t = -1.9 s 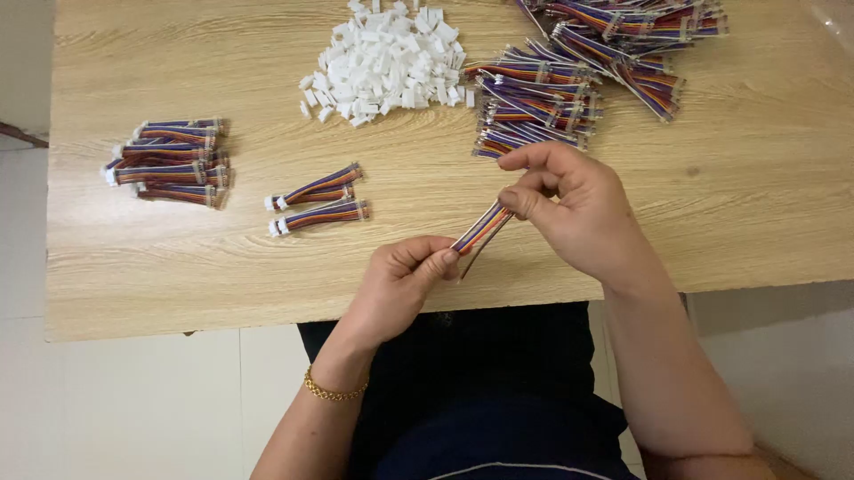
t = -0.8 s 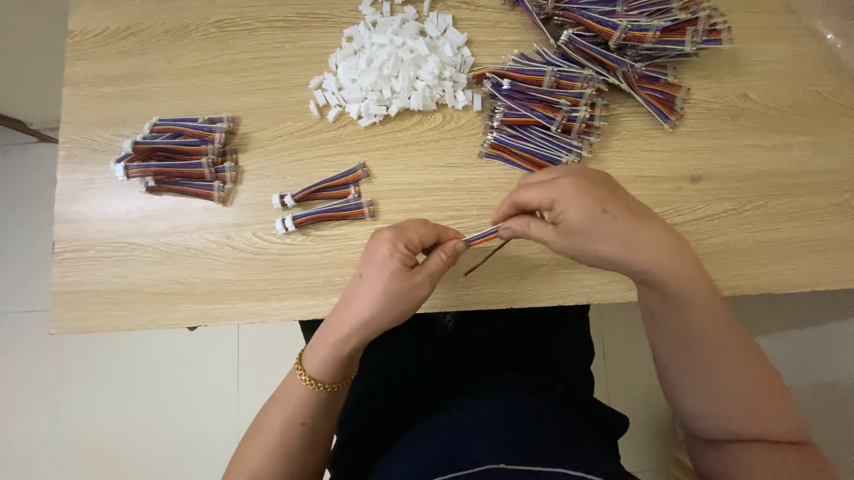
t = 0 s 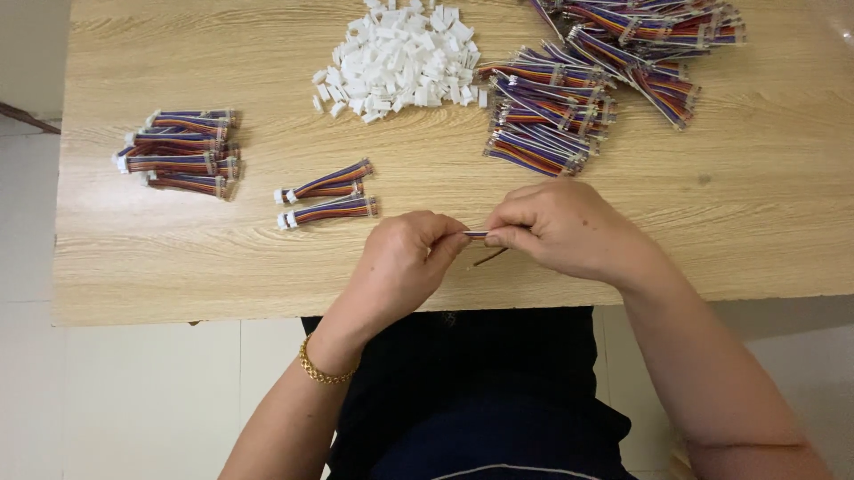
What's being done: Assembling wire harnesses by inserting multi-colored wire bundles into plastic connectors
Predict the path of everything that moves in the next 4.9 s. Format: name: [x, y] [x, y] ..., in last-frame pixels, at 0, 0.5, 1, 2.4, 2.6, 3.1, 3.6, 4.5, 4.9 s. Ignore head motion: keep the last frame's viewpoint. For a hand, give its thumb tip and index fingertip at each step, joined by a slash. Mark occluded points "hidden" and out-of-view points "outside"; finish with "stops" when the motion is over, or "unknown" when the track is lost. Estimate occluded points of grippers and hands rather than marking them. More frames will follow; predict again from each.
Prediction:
multi-colored wire bundle: [496, 237] [493, 223] [495, 226] [478, 190] [482, 204] [481, 243] stops
white plastic connector: hidden hidden hidden hidden [330, 116] [431, 228] [444, 231] stops
left hand: [466, 239]/[469, 239] [448, 214]/[459, 206] [464, 217]/[467, 214] [321, 108]/[315, 103] [337, 130]/[340, 120] [426, 231]/[423, 206] [435, 232]/[446, 214] stops
right hand: [489, 232]/[492, 244] [477, 221]/[474, 225] [471, 227]/[466, 231] [460, 192]/[458, 193] [462, 202]/[462, 208] [469, 242]/[469, 250] [471, 244]/[469, 254] [473, 239]/[470, 250] [469, 237]/[469, 246]

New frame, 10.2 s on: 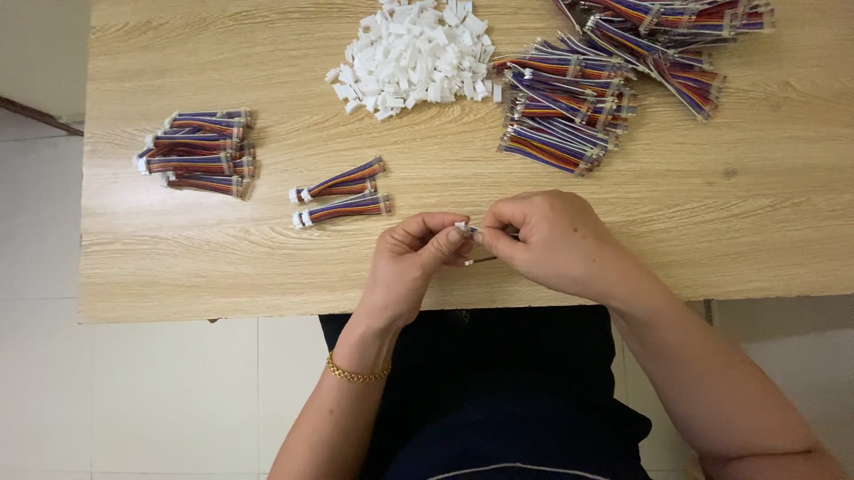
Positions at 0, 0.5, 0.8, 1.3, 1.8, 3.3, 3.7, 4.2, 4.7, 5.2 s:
multi-colored wire bundle: [494, 236] [494, 232] [494, 230] [494, 233] [496, 237] [494, 233] [496, 238] [490, 244] [476, 220] [489, 212]
white plastic connector: [462, 228] [460, 225] [460, 222] [462, 227] [463, 233] [466, 227] [468, 233] [465, 239] [444, 214] [447, 201]
left hand: [460, 231]/[464, 220] [456, 223]/[465, 216] [458, 224]/[463, 214] [457, 226]/[463, 214] [462, 233]/[463, 222] [465, 230]/[465, 219] [467, 236]/[467, 223] [461, 240]/[463, 230] [440, 212]/[443, 205] [443, 220]/[451, 220]
right hand: [486, 236]/[495, 245] [486, 230]/[496, 238] [485, 232]/[495, 242] [486, 232]/[496, 237] [487, 238]/[488, 244] [485, 229]/[492, 238] [486, 234]/[495, 244] [482, 240]/[492, 251] [479, 223]/[478, 232] [488, 221]/[493, 231]

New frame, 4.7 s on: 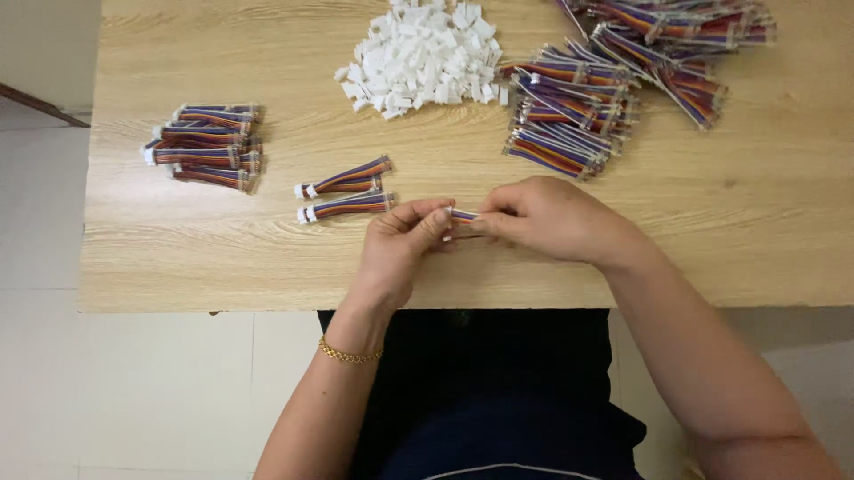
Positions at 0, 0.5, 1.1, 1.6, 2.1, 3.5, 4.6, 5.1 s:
multi-colored wire bundle: [480, 220] [494, 212] [503, 212] [499, 226] [494, 224] [488, 223] [481, 226] [473, 222]
white plastic connector: [448, 213] [453, 201] [465, 199] [461, 215] [457, 220] [456, 220] [451, 223] [443, 220]
left hand: [445, 212]/[447, 204] [448, 219]/[456, 220] [469, 225]/[469, 223] [457, 217]/[462, 204] [450, 221]/[460, 211] [449, 222]/[454, 210] [450, 225]/[453, 213] [441, 223]/[442, 211]
right hand: [484, 223]/[482, 232] [493, 221]/[497, 232] [480, 228]/[486, 230] [479, 239]/[488, 246] [481, 232]/[491, 237] [478, 228]/[486, 230] [472, 230]/[478, 236] [463, 229]/[472, 235]

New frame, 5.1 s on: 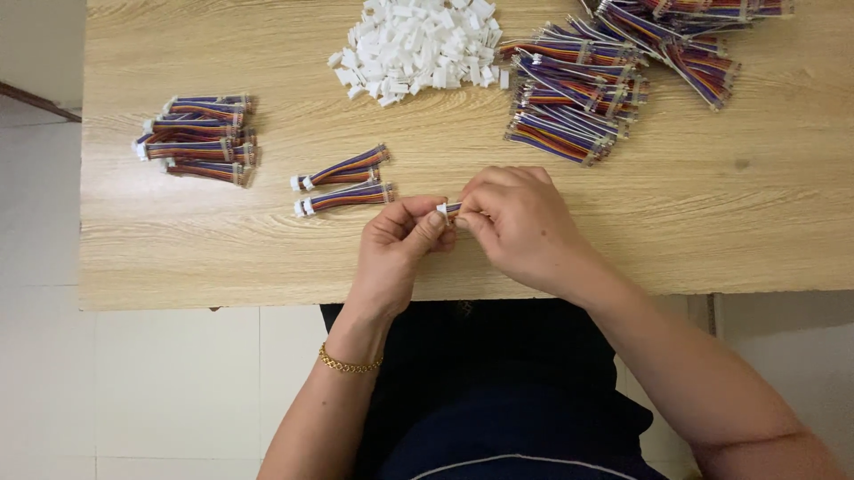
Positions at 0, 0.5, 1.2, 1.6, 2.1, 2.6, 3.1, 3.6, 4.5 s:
multi-colored wire bundle: [474, 212] [475, 213] [336, 199] stops
white plastic connector: [442, 211] [446, 211] [351, 211] [293, 210] stops
multi-colored wire bundle: hidden hidden [557, 140] [522, 170] [507, 205] [507, 205] [503, 213] stops
left hand: [440, 213]/[442, 200] [444, 217]/[445, 204] [314, 182]/[298, 161] [516, 204]/[515, 172] [503, 225]/[514, 221] [485, 217]/[500, 213] [498, 221]/[506, 224] [481, 228]/[489, 239] [471, 225]/[474, 227]
right hand: [463, 219]/[472, 225] [464, 218]/[471, 226] [577, 163]/[589, 153] [557, 175]/[562, 152] [505, 206]/[503, 187] [514, 193]/[513, 186] [513, 199]/[511, 192] [535, 186]/[535, 185] [542, 197]/[537, 169]

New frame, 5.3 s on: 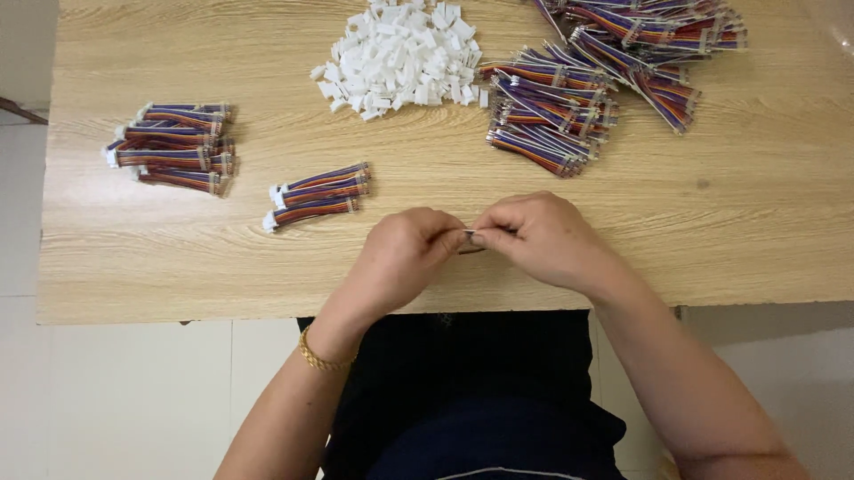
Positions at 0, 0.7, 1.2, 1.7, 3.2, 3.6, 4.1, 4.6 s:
multi-colored wire bundle: [483, 237] [489, 231] [493, 218] [494, 224] [494, 219] [474, 241] [479, 250] [478, 252]
white plastic connector: hidden hidden hidden hidden [434, 210] [440, 232] [440, 239] [443, 242]
left hand: [462, 237]/[465, 232] [466, 223]/[467, 224] [432, 193]/[454, 200] [470, 212]/[473, 214] [420, 202]/[435, 190] [433, 233]/[440, 220] [427, 239]/[438, 222] [432, 234]/[443, 225]
right hand: [477, 234]/[476, 241] [477, 234]/[472, 236] [481, 219]/[479, 224] [476, 222]/[472, 228] [479, 219]/[477, 224] [454, 242]/[455, 249] [461, 251]/[461, 260] [470, 254]/[470, 263]

